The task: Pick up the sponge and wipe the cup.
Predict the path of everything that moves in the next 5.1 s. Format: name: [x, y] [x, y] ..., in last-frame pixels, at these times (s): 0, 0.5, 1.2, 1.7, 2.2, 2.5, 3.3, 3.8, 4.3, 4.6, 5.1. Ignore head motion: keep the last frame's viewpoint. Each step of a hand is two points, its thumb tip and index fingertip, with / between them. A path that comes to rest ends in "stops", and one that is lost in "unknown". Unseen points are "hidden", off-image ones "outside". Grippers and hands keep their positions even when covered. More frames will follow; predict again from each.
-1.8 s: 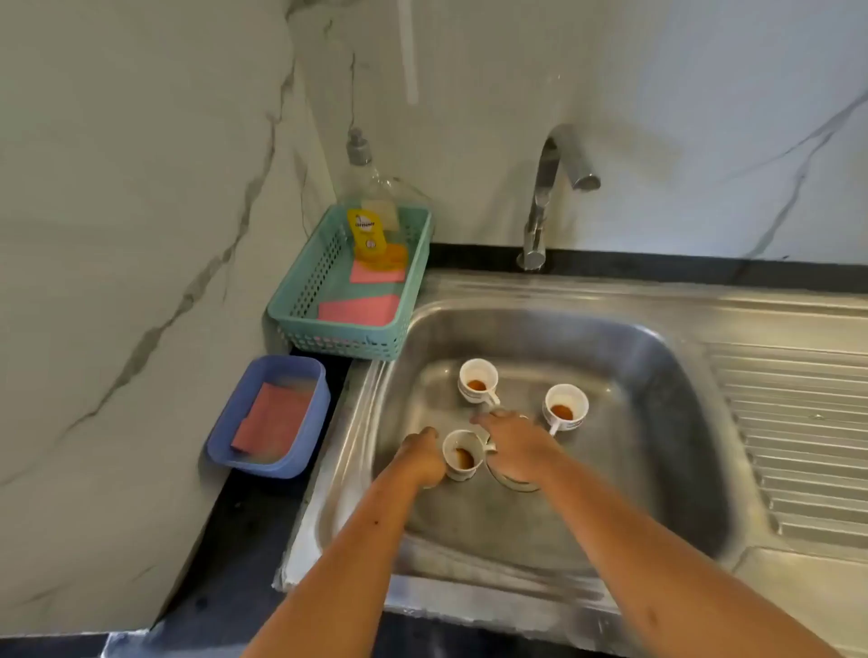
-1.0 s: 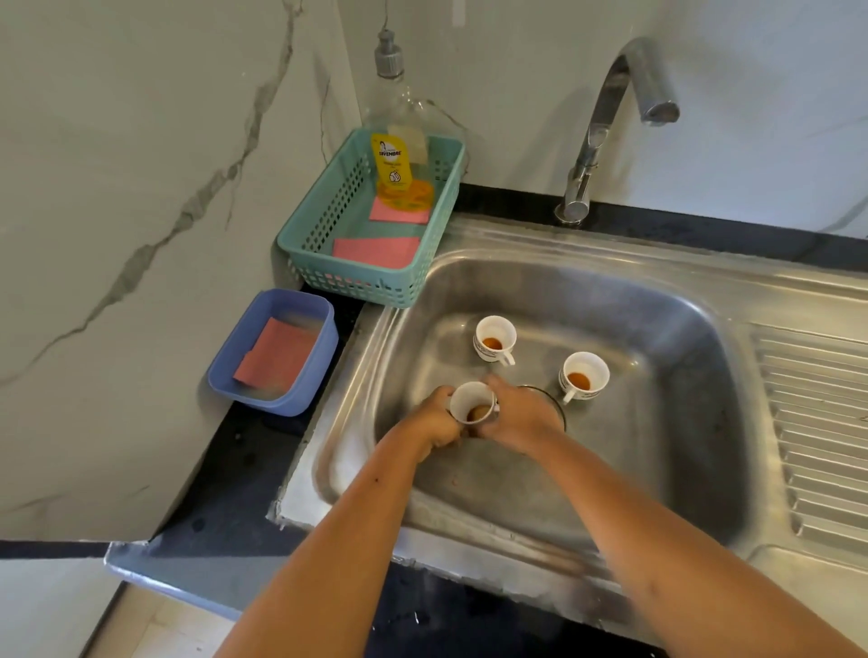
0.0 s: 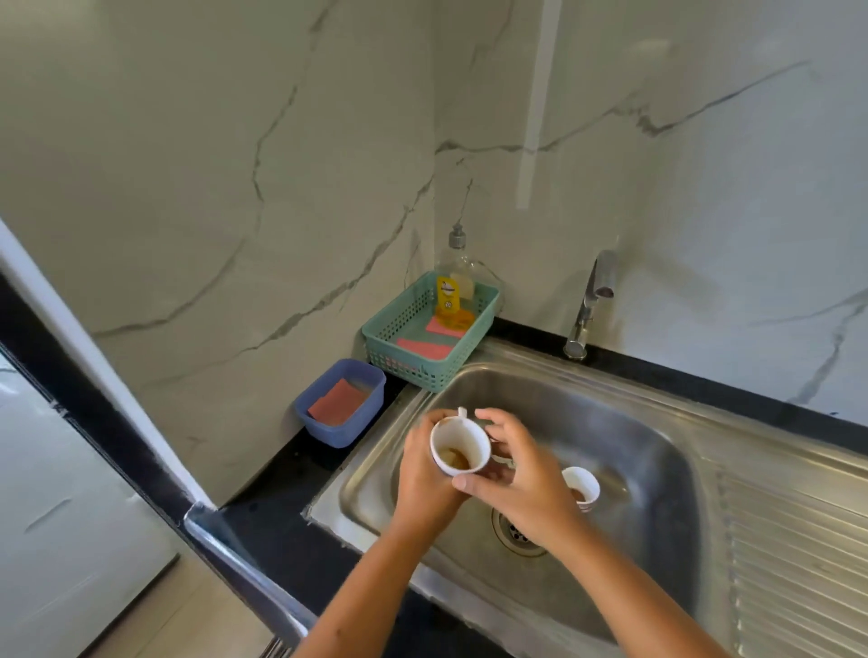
white cup with blue flower pattern: [460, 445] [374, 438] [303, 443] [306, 439] [300, 437] [304, 434] [304, 429] [320, 395] [432, 359] [476, 360] [477, 371]
pink sponge cloth: [338, 402] [338, 402] [337, 417] [339, 415] [337, 413] [321, 377] [338, 371] [377, 354] [500, 337] [476, 375] [481, 387]
left hand: [490, 464]/[468, 422] [398, 470]/[382, 431] [337, 459]/[302, 434] [339, 453]/[303, 431] [333, 450]/[296, 428] [336, 448]/[297, 425] [335, 445]/[297, 421] [349, 412]/[314, 390] [449, 387]/[428, 344] [480, 366]/[472, 367] [481, 384]/[482, 372]
right hand: [451, 484]/[470, 418] [369, 429]/[359, 405] [329, 411]/[339, 408] [337, 407]/[335, 404] [333, 411]/[327, 407] [304, 375]/[325, 383] [343, 371]/[341, 382] [369, 368]/[367, 325] [501, 315]/[495, 316] [459, 373]/[457, 379] [476, 414]/[466, 391]

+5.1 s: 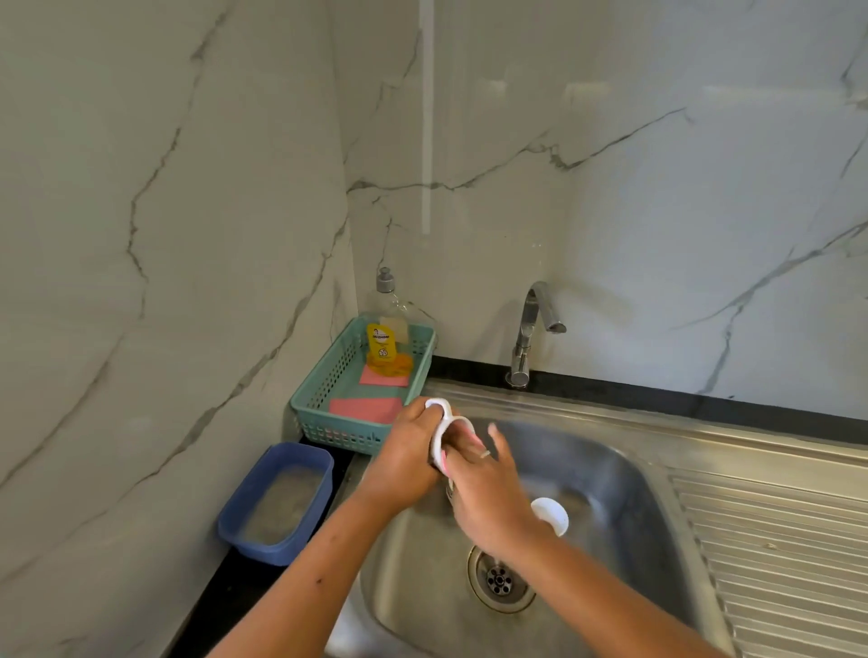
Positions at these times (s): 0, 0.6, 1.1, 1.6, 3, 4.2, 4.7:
white cup with blue flower pattern: [446, 433] [464, 446] [463, 471] [465, 458] [449, 453] [426, 462] [447, 465]
pink sponge cloth: [452, 449] [481, 445] [474, 503] [481, 448] [446, 479] hidden [492, 399]
left hand: [454, 448]/[450, 433] [464, 460]/[472, 427] [461, 508]/[472, 467] [478, 466]/[478, 433] [434, 429]/[466, 457] [400, 441]/[434, 463] [422, 454]/[456, 461]
right hand: [455, 484]/[438, 458] [481, 476]/[460, 455] [473, 491]/[474, 494] [469, 442]/[465, 444] [460, 479]/[448, 480] [440, 493]/[422, 461] [502, 427]/[492, 410]

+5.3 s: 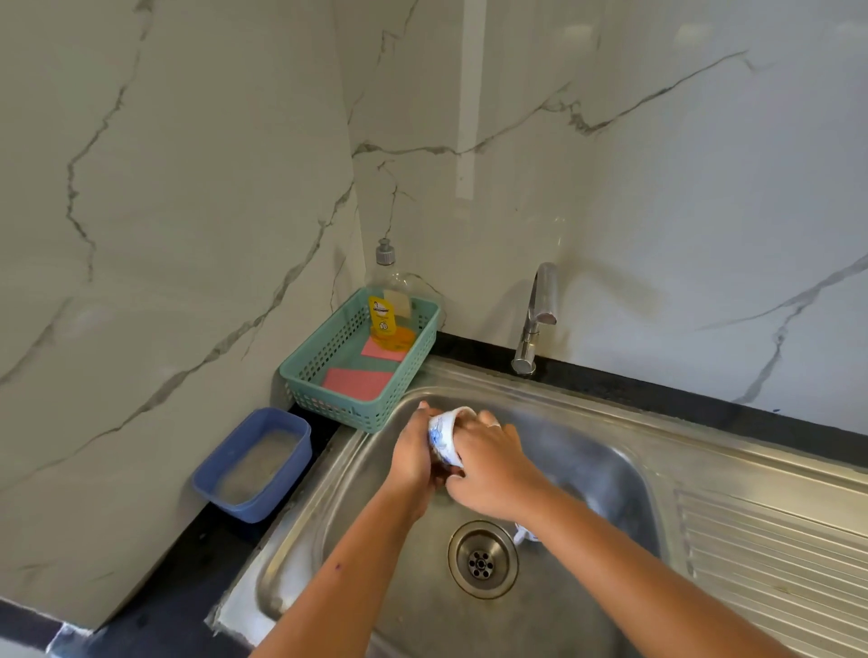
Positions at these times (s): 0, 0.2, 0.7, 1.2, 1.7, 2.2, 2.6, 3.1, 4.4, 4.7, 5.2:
white cup with blue flower pattern: [448, 434] [454, 435] [459, 434] [450, 420] [455, 419] [449, 430] [445, 425] [447, 435] [466, 453] [467, 424] [489, 428]
pink sponge cloth: hidden hidden hidden hidden hidden [456, 456] [457, 465] [458, 476] hidden hidden hidden
left hand: [424, 403]/[461, 429] [426, 396]/[454, 426] [441, 398]/[459, 414] [430, 387]/[456, 414] [443, 394]/[446, 402] [423, 399]/[449, 417] [402, 394]/[428, 414] [436, 391]/[442, 421] [459, 399]/[458, 432] [470, 394]/[476, 405] [476, 373]/[505, 425]
right hand: [453, 470]/[432, 427] [446, 489]/[436, 430] [479, 472]/[451, 424] [444, 446]/[450, 428] [472, 390]/[447, 402] [437, 453]/[460, 450] [441, 416]/[425, 432] [450, 458]/[455, 442] [452, 477]/[446, 453] [481, 398]/[460, 412] [481, 449]/[471, 423]

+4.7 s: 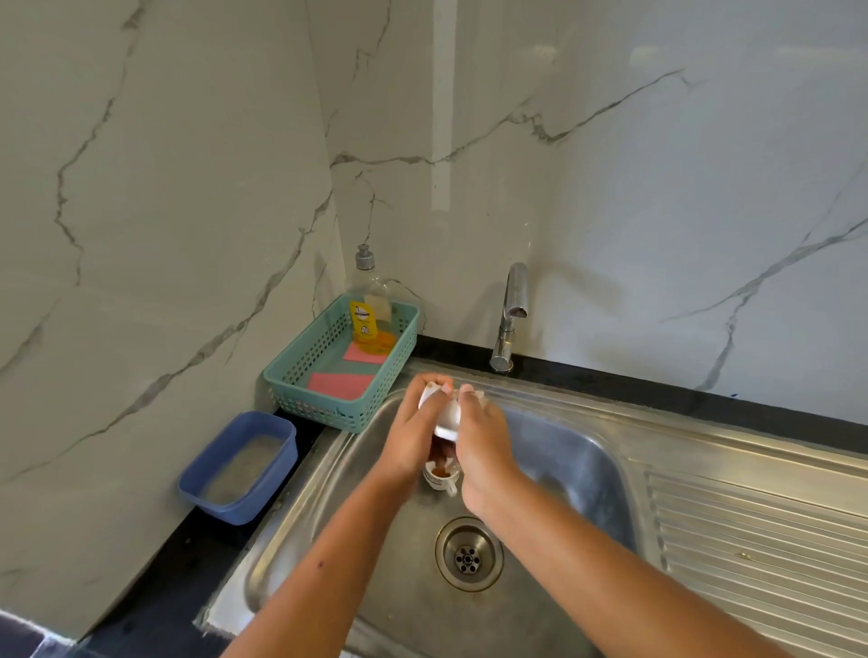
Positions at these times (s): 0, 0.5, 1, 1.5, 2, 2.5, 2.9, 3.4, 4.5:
white cup with blue flower pattern: [446, 412] [467, 413] [449, 425] [450, 419] [456, 418] [450, 411] [443, 415] [428, 427] [443, 426]
pink sponge cloth: hidden hidden hidden hidden hidden [477, 408] [486, 401] [491, 381] [462, 395]
left hand: [449, 384]/[455, 394] [454, 363]/[481, 410] [444, 390]/[462, 409] [439, 381]/[459, 399] [430, 391]/[448, 402] [440, 388]/[457, 402] [455, 418]/[452, 384] [444, 397]/[445, 412] [449, 376]/[429, 411]
right hand: [459, 387]/[440, 402] [461, 436]/[451, 414] [449, 444]/[452, 430] [435, 443]/[444, 425] [433, 437]/[440, 437] [436, 386]/[445, 407] [474, 377]/[474, 374] [468, 379]/[483, 368] [467, 396]/[464, 410]

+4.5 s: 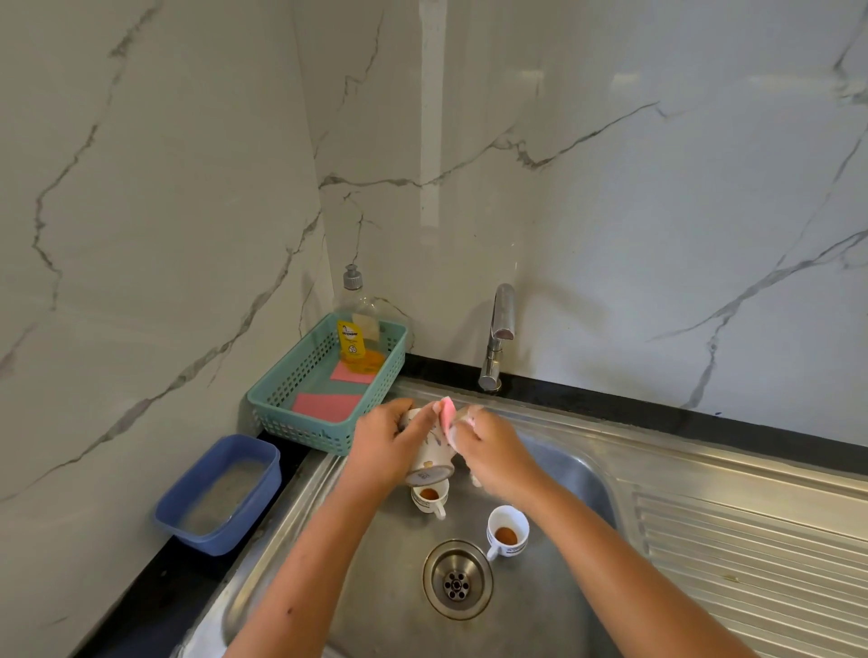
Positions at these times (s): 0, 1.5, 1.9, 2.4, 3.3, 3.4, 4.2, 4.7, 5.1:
white cup with blue flower pattern: [430, 450] [445, 421] [450, 413] [432, 458] [443, 474] [446, 473] [423, 442] [456, 405] [430, 411]
pink sponge cloth: [449, 418] [460, 389] [487, 404] [467, 403] [430, 401] [433, 404] [445, 412] [500, 383] [448, 387]
left hand: [436, 399]/[415, 435] [434, 404]/[452, 405] [455, 421]/[453, 420] [418, 408]/[453, 431] [413, 393]/[423, 452] [417, 393]/[419, 450] [381, 397]/[422, 412] [456, 398]/[471, 391] [441, 402]/[467, 400]
right hand: [454, 419]/[451, 433] [452, 410]/[450, 376] [477, 410]/[467, 403] [442, 476]/[418, 447] [424, 396]/[414, 426] [432, 393]/[419, 419] [437, 400]/[416, 415] [495, 384]/[482, 373] [440, 394]/[435, 358]

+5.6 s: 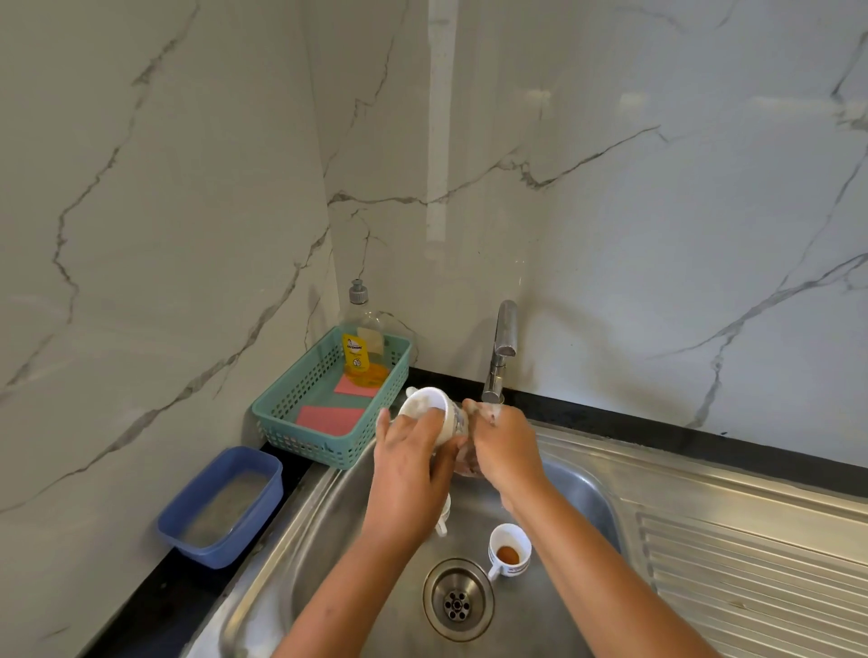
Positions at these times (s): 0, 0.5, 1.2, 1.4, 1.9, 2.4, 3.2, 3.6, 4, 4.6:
white cup with blue flower pattern: [437, 418] [441, 441] [461, 461] [456, 453] [431, 444] [430, 460] [394, 588] [377, 628] [376, 637] [397, 634]
pink sponge cloth: [483, 411] [480, 402] [484, 397] [477, 393] [430, 459] [439, 454] hidden hidden hidden [517, 544]
left hand: [453, 434]/[443, 437] [448, 405]/[446, 429] [518, 491]/[474, 444] [504, 482]/[467, 435] [449, 462]/[444, 440] [436, 463]/[440, 441] [383, 632]/[411, 570] outside/[393, 596] [366, 653]/[382, 602] [435, 601]/[446, 579]
right hand: [468, 398]/[460, 422] [458, 409]/[455, 417] [497, 357]/[475, 385] [476, 375]/[471, 384] [411, 477]/[418, 473] [406, 437]/[395, 470] [422, 626]/[398, 610] [384, 640]/[366, 605] [386, 643]/[373, 619] [527, 553]/[509, 544]

